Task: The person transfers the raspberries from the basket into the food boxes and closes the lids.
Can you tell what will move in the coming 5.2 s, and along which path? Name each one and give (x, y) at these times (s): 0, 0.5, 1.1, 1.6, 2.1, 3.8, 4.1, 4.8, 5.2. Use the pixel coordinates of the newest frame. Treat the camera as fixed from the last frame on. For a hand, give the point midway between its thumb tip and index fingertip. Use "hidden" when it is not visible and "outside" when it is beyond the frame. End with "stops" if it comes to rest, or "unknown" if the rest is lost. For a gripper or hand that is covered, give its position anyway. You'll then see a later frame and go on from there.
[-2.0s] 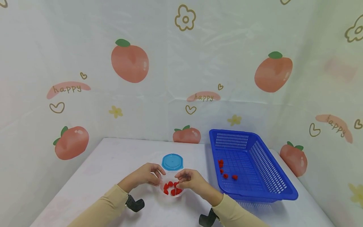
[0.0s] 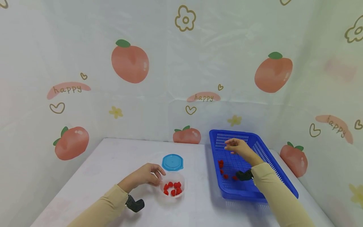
red raspberry: (235, 178) (235, 178) (235, 178) (235, 177) (234, 174) (215, 141) (206, 147) (186, 169) (183, 179)
right hand: (224, 147) (232, 165) (235, 178) (235, 180) (235, 178) (213, 142) (204, 150) (183, 172) (179, 182)

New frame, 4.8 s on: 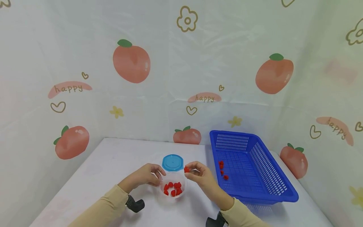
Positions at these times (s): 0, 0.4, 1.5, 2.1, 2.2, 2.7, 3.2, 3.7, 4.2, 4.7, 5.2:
red raspberry: (187, 170) (183, 180) (170, 200) stops
right hand: (184, 172) (179, 182) (179, 186) (179, 186) (179, 186) (183, 179) (200, 151) (220, 133) (225, 144) (224, 156) (223, 164)

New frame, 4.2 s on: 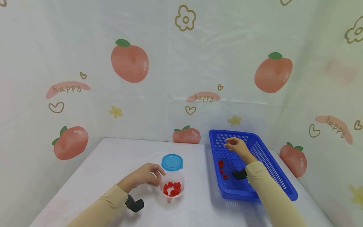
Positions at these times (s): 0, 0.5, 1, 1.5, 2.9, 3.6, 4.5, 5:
red raspberry: (221, 162) (221, 162) (221, 162) (221, 162) (230, 142) (235, 125) (206, 141) (185, 166)
right hand: (224, 143) (224, 155) (222, 163) (222, 165) (228, 143) (234, 125) (205, 143) (183, 168)

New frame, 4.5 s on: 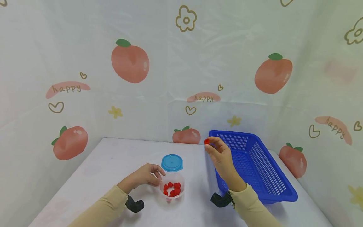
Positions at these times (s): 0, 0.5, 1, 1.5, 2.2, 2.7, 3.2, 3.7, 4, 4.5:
red raspberry: (207, 142) (186, 167) (180, 183) (180, 185) hidden hidden hidden hidden hidden hidden
right hand: (205, 143) (183, 169) (177, 185) (176, 187) (177, 188) (177, 187) (180, 179) (195, 154) (212, 137) (224, 131)

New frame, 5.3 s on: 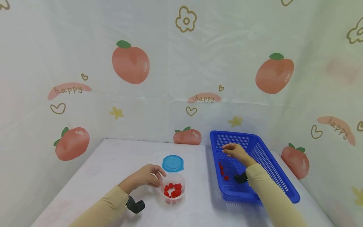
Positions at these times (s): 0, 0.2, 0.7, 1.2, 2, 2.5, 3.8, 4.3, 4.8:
red raspberry: (222, 168) (222, 168) (222, 168) (222, 168) (222, 165) (224, 152) (219, 136) (205, 145) (192, 163)
right hand: (222, 150) (221, 156) (222, 167) (222, 170) (223, 169) (224, 155) (219, 137) (204, 148) (190, 165)

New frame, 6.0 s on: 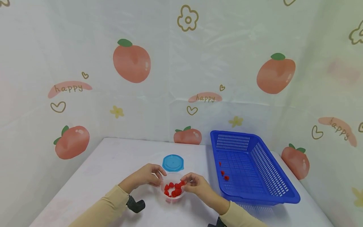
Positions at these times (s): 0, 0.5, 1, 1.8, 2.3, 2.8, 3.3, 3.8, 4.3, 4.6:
right hand: (180, 186) (179, 186) (179, 186) (179, 186) (184, 175) (201, 151) (216, 136) (222, 140) (219, 154) (219, 162)

